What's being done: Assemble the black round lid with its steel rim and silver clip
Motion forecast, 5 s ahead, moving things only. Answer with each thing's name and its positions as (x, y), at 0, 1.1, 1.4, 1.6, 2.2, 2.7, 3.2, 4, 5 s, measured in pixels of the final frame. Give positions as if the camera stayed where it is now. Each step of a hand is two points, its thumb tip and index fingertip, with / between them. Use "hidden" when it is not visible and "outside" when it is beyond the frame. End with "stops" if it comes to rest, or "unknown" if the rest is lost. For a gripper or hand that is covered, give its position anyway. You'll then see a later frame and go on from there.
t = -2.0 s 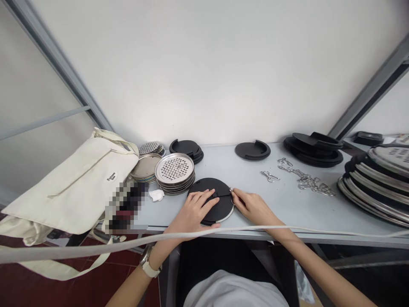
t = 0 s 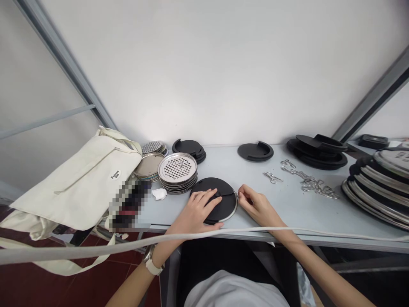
right hand: (238, 195)/(242, 201) (234, 188)/(238, 197) (235, 190)/(237, 198) (235, 190)/(237, 198) (234, 190)/(236, 198) (235, 191)/(237, 198) (235, 191)/(236, 198) (233, 192)/(235, 198) (234, 192)/(232, 198)

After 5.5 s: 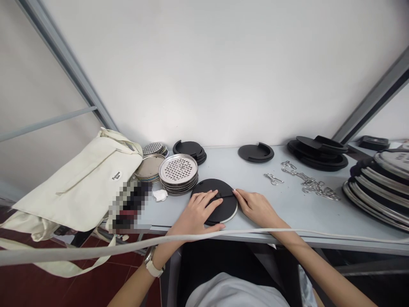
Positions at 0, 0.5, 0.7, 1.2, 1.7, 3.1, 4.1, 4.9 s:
right hand: (236, 193)/(234, 199) (236, 192)/(236, 205) (235, 193)/(238, 204) (236, 193)/(239, 199) (236, 193)/(239, 197) (236, 195)/(237, 202) (236, 195)/(237, 201) (237, 198)/(240, 205)

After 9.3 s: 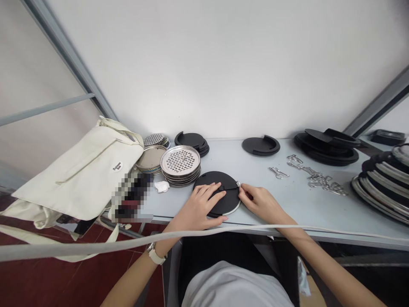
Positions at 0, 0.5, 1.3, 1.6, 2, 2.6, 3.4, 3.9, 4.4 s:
right hand: (239, 191)/(245, 200) (239, 188)/(241, 198) (239, 188)/(240, 197) (239, 191)/(244, 201) (239, 189)/(240, 198) (240, 190)/(247, 199) (242, 187)/(235, 182) (244, 185)/(245, 189) (242, 184)/(245, 193)

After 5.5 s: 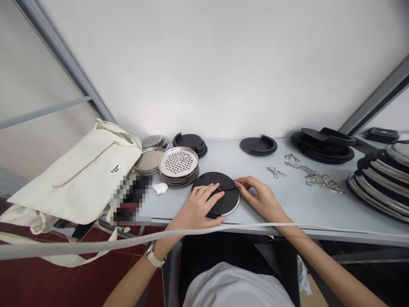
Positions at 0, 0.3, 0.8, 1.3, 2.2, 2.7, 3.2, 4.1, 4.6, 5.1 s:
right hand: (239, 185)/(234, 184) (238, 184)/(232, 182) (239, 185)/(233, 184) (240, 185)/(233, 183) (239, 186)/(234, 184) (239, 186)/(234, 186) (238, 186)/(236, 188) (239, 187)/(240, 191) stops

